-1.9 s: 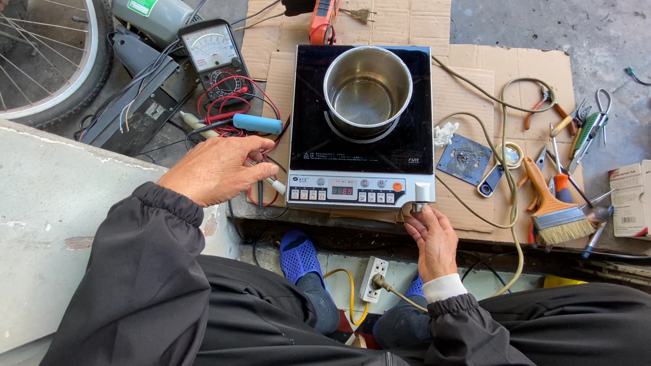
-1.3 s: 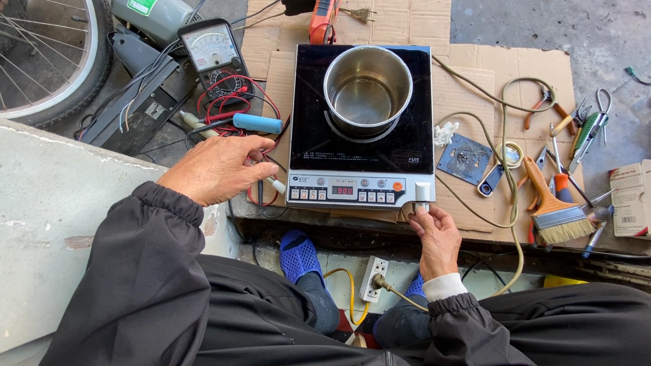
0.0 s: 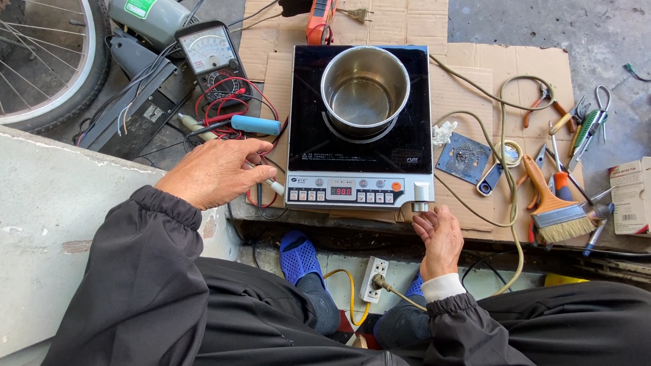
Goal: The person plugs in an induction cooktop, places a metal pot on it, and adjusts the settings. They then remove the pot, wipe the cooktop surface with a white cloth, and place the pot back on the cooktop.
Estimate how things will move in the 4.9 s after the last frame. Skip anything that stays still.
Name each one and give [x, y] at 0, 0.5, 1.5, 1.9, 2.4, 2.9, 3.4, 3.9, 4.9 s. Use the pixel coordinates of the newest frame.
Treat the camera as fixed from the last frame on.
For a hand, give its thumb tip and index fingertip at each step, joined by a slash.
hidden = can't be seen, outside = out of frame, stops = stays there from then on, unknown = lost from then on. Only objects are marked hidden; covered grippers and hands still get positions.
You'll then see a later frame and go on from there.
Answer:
right hand: [444, 206]/[436, 208] [444, 206]/[435, 208] [444, 209]/[432, 207] [443, 210]/[431, 207] [444, 210]/[431, 207] [444, 209]/[432, 206] [444, 209]/[432, 206] [445, 210]/[432, 206] [426, 205]/[430, 208]

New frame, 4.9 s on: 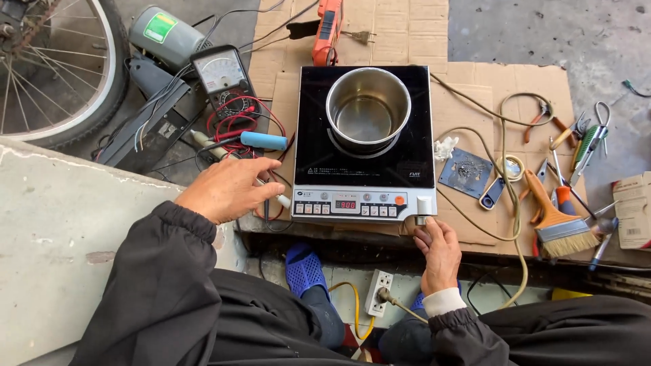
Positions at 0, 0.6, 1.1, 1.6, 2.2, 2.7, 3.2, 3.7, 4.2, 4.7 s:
right hand: [428, 218]/[432, 221] [421, 221]/[430, 218] [420, 222]/[430, 219] [421, 224]/[428, 222] [417, 223]/[424, 222] [420, 221]/[422, 220] [424, 220]/[419, 217] [429, 220]/[415, 217] [429, 219]/[415, 218] [423, 218]/[420, 217]

